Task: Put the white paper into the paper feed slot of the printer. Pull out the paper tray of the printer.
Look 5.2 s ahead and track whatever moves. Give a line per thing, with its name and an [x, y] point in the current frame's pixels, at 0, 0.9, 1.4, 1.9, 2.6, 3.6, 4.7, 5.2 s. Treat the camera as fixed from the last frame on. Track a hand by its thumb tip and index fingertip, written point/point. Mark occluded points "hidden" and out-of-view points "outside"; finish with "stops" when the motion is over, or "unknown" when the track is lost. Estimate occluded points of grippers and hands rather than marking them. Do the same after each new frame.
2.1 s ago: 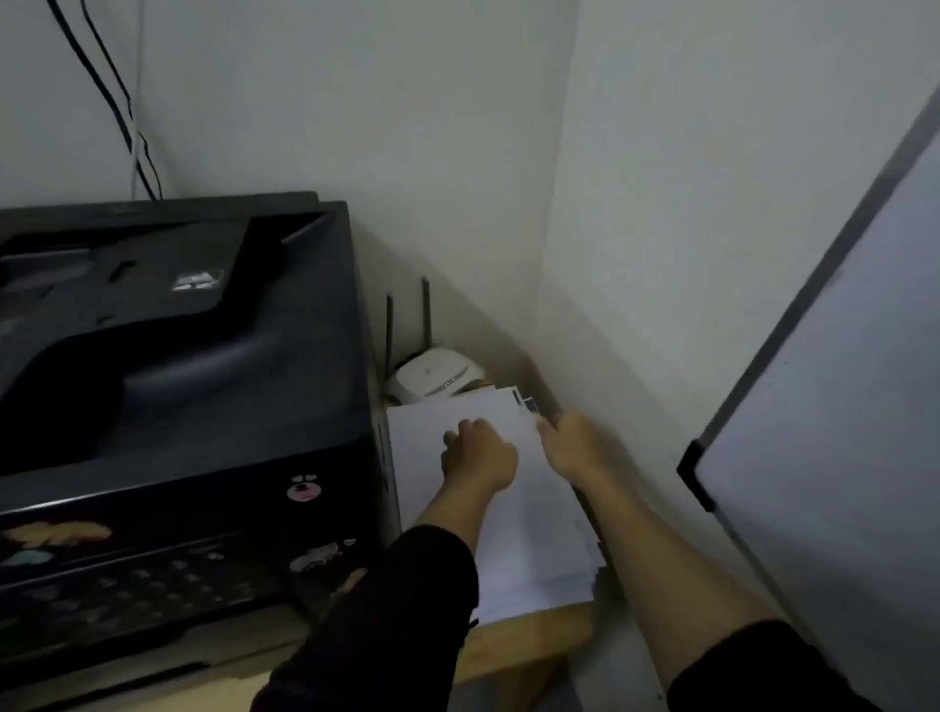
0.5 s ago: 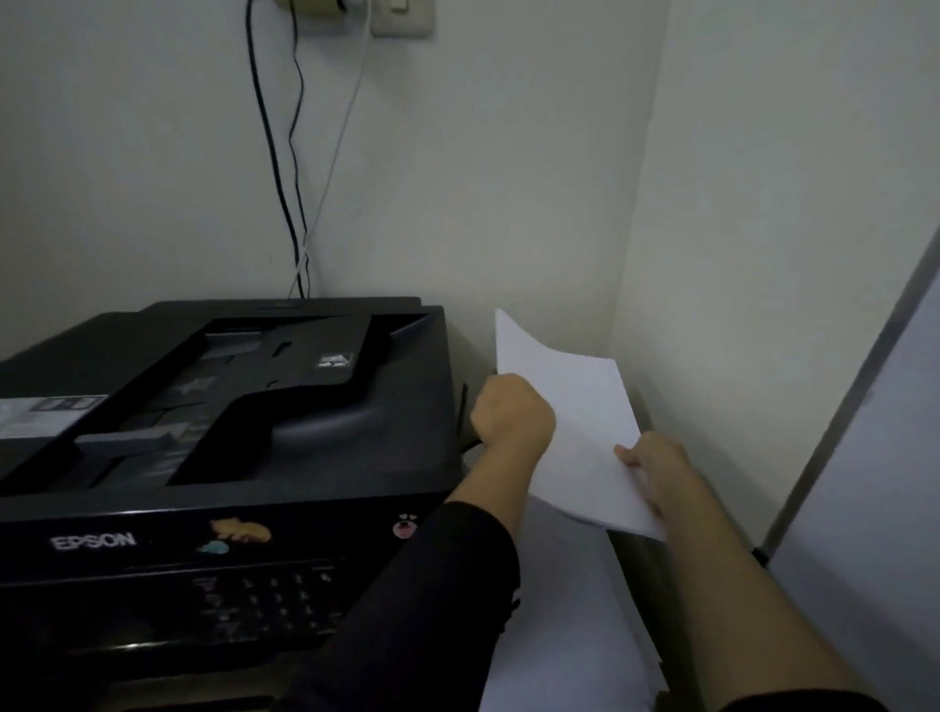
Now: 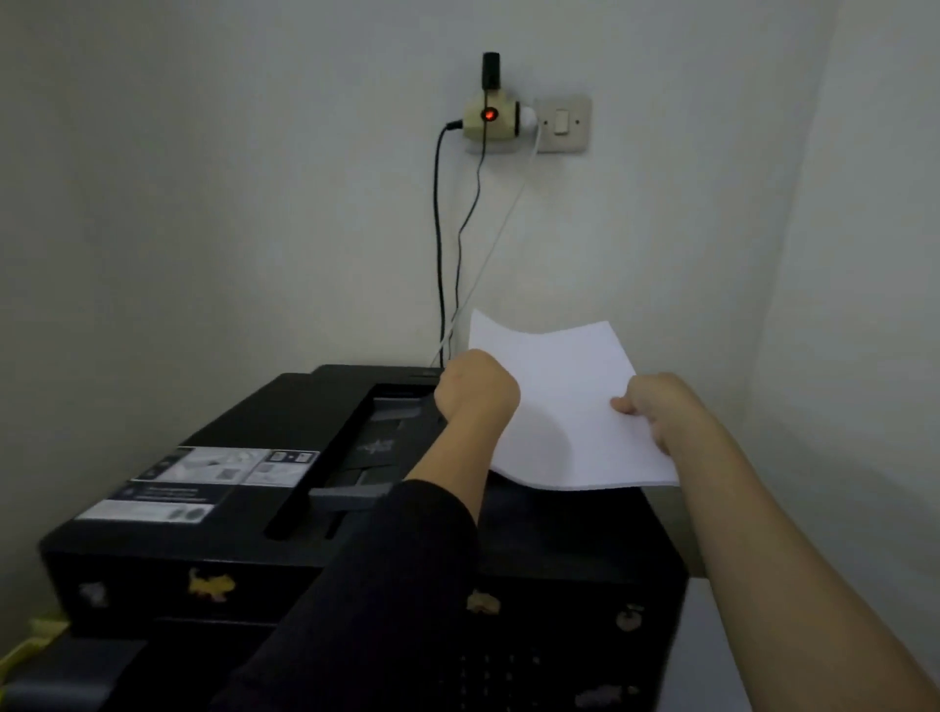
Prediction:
stack of white paper: [561, 408] [311, 310] [313, 306] [301, 301] [279, 440] [268, 439] stops
left hand: [487, 383]/[483, 388] [233, 375]/[229, 348] [237, 362]/[232, 371] [214, 376]/[220, 360] [195, 429]/[196, 428] outside outside outside
right hand: [618, 403]/[626, 402] [361, 358]/[386, 341] [362, 362]/[388, 349] [358, 365]/[379, 356] [336, 437]/[335, 439] outside outside outside

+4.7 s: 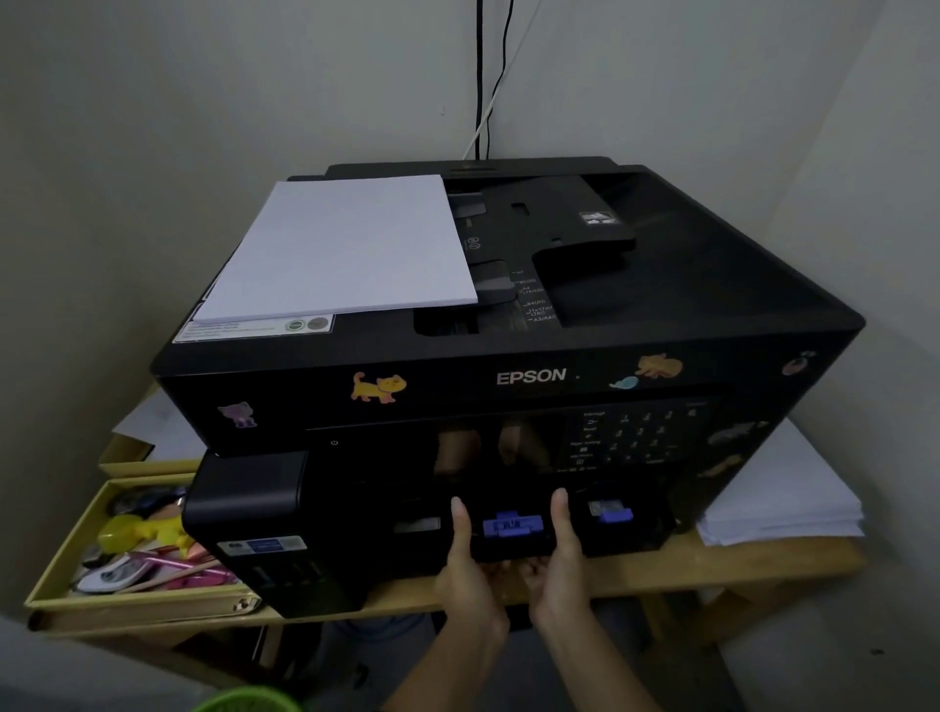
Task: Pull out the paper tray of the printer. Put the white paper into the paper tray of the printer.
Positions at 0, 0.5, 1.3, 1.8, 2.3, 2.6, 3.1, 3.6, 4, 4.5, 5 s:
stack of white paper: [350, 245] [350, 245] [350, 245] [350, 245] [350, 245] [350, 245] [350, 245] [350, 245] [352, 239] [371, 177] [324, 42]
black paper tray with blue guides: [521, 531] [519, 531] [513, 554] [518, 606] stops
left hand: [467, 500]/[498, 515] [508, 545]/[499, 536] [534, 664]/[494, 597] outside outside outside [509, 654]/[464, 597] [354, 269]/[346, 241] [354, 255]/[343, 253] [292, 175]/[254, 192] [223, 87]/[214, 103]
right hand: [553, 496]/[529, 504] [532, 526]/[590, 510] [546, 649]/[569, 666] outside outside outside [589, 604]/[595, 584] [486, 229]/[474, 237] [431, 235]/[457, 233] [461, 169]/[468, 177] [445, 79]/[457, 64]

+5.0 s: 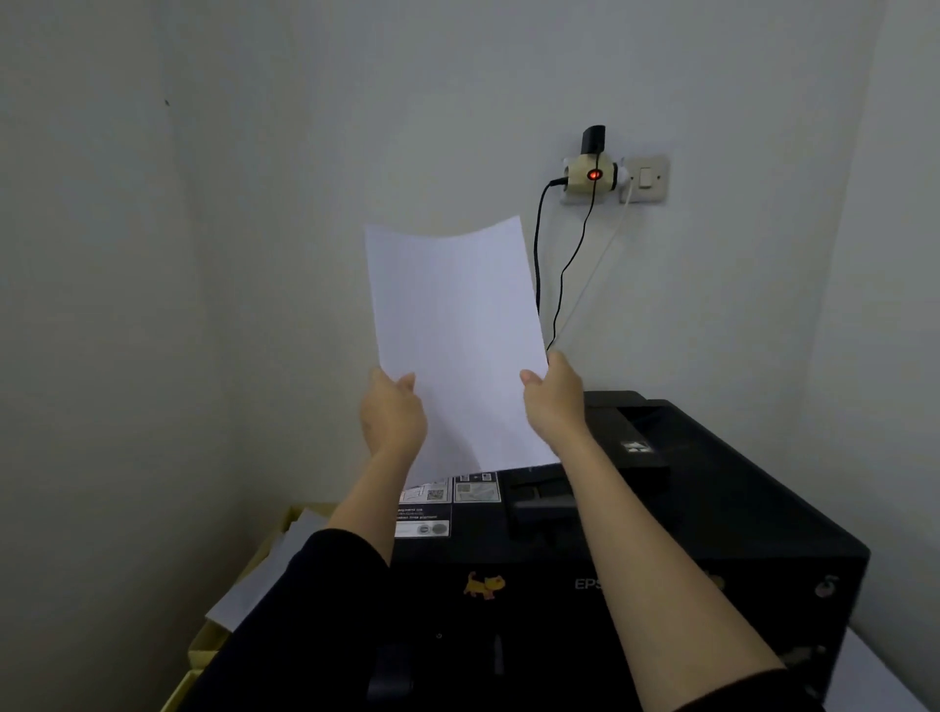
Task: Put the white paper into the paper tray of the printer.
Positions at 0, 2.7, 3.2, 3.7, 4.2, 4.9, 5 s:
stack of white paper: [460, 352] outside outside outside outside outside outside
left hand: [401, 376]/[390, 381] outside outside unknown
right hand: [530, 372]/[535, 360] outside outside unknown

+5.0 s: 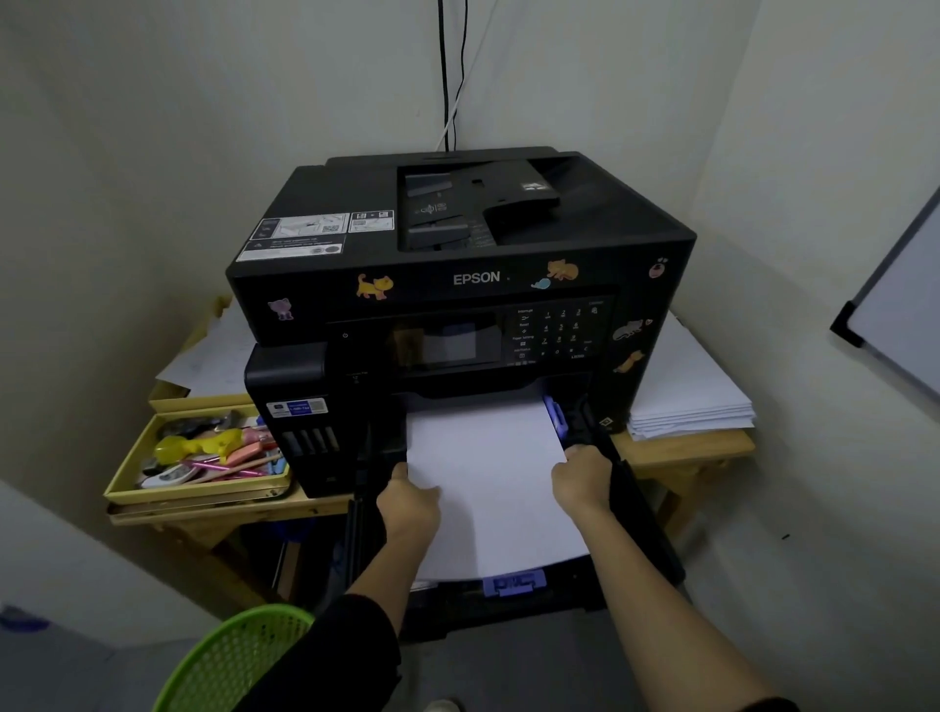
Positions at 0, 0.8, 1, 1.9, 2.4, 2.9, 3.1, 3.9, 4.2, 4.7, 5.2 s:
stack of white paper: [489, 482] [492, 493] [494, 496] [479, 410] [479, 410] [479, 410] [479, 410] hidden hidden hidden hidden
black paper tray with blue guides: [499, 521] [501, 520] [501, 519] [484, 455] [481, 449] [482, 440] [483, 420] [483, 394] [485, 392] [477, 395] [477, 395]
left hand: [431, 488]/[401, 464] [522, 669]/[498, 508] [498, 614]/[497, 507] [465, 486]/[468, 419] [481, 448]/[398, 425] [422, 380]/[441, 426] [406, 359]/[412, 411] [417, 364]/[434, 392] [420, 363]/[435, 384] [464, 416]/[452, 451] [631, 425]/[619, 420]
right hand: [572, 470]/[561, 471] [547, 613]/[513, 502] [560, 642]/[521, 509] [526, 483]/[502, 420] [524, 437]/[565, 395] [558, 386]/[604, 439] [561, 367]/[591, 422] [573, 360]/[574, 385] [566, 363]/[577, 387] [563, 408]/[545, 425] [664, 404]/[670, 404]

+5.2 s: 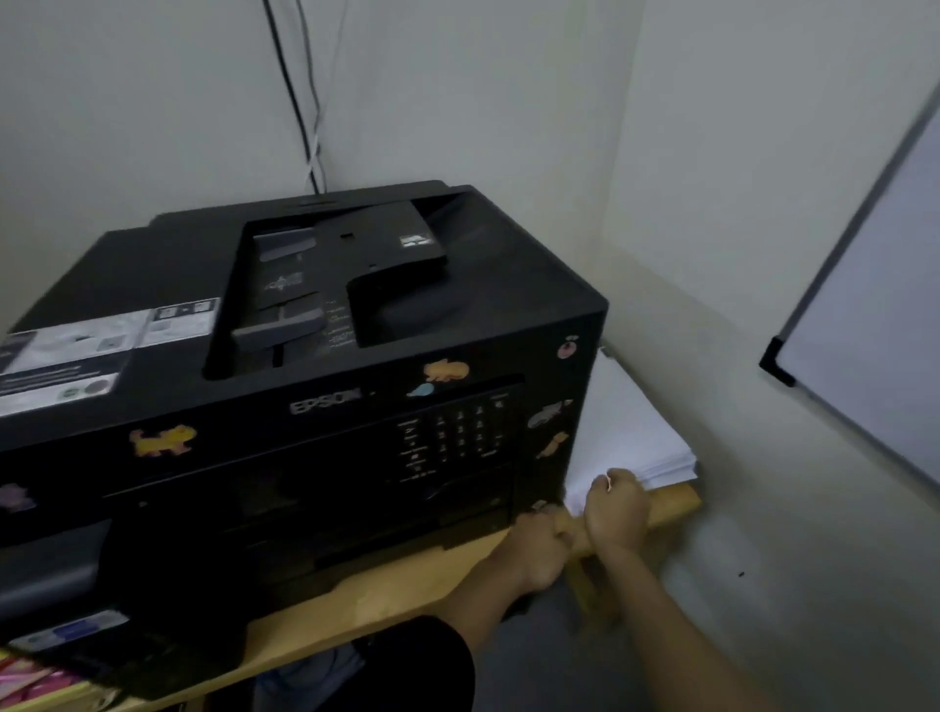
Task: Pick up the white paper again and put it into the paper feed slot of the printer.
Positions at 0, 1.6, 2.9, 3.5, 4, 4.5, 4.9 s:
stack of white paper: [624, 418] [616, 346] [308, 173] [106, 119] [113, 108] [130, 120] [69, 104]
left hand: [570, 523]/[556, 508] [615, 371]/[570, 391] [206, 198]/[180, 192] [35, 207]/outside [25, 237]/[19, 236] [41, 264]/[31, 240] outside
right hand: [604, 479]/[610, 473] [688, 336]/[678, 351] [385, 202]/[379, 207] [196, 178]/[204, 155] [213, 198]/[234, 169] [228, 242]/[243, 208] [214, 202]/[202, 175]

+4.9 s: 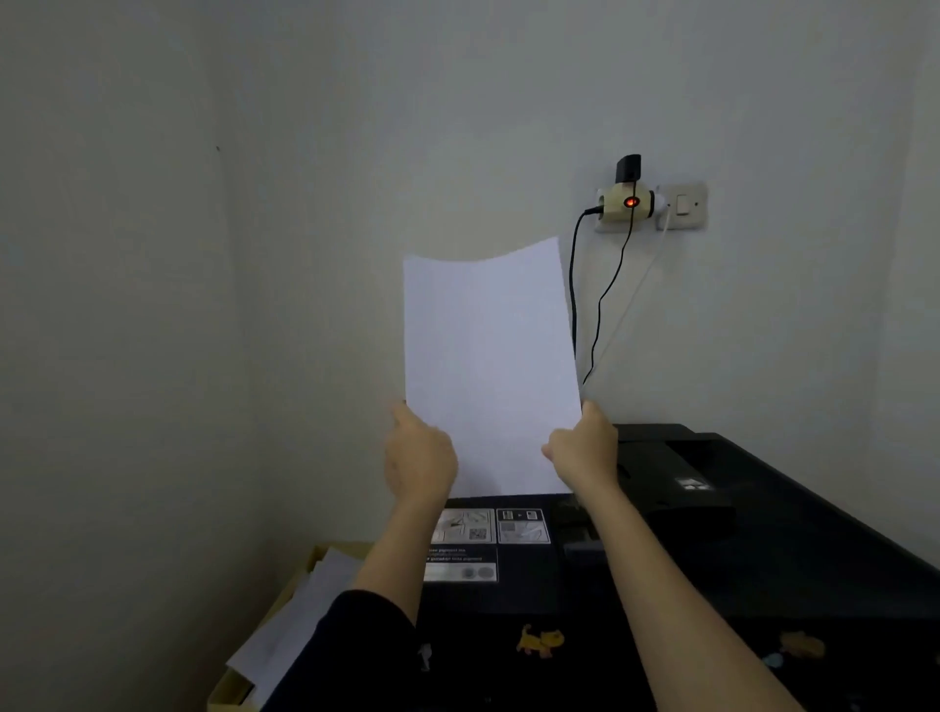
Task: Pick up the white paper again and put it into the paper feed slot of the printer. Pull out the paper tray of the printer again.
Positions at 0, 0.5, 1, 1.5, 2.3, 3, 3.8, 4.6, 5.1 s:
stack of white paper: [491, 374] [483, 501] [487, 503] [475, 505] stops
left hand: [418, 431]/[399, 410] [410, 500]/[414, 508] [415, 502]/[388, 476] outside/[584, 661] outside outside outside outside outside
right hand: [562, 441]/[559, 423] [537, 525]/[546, 511] [545, 521]/[557, 503] [685, 660]/[689, 630] outside outside outside outside outside

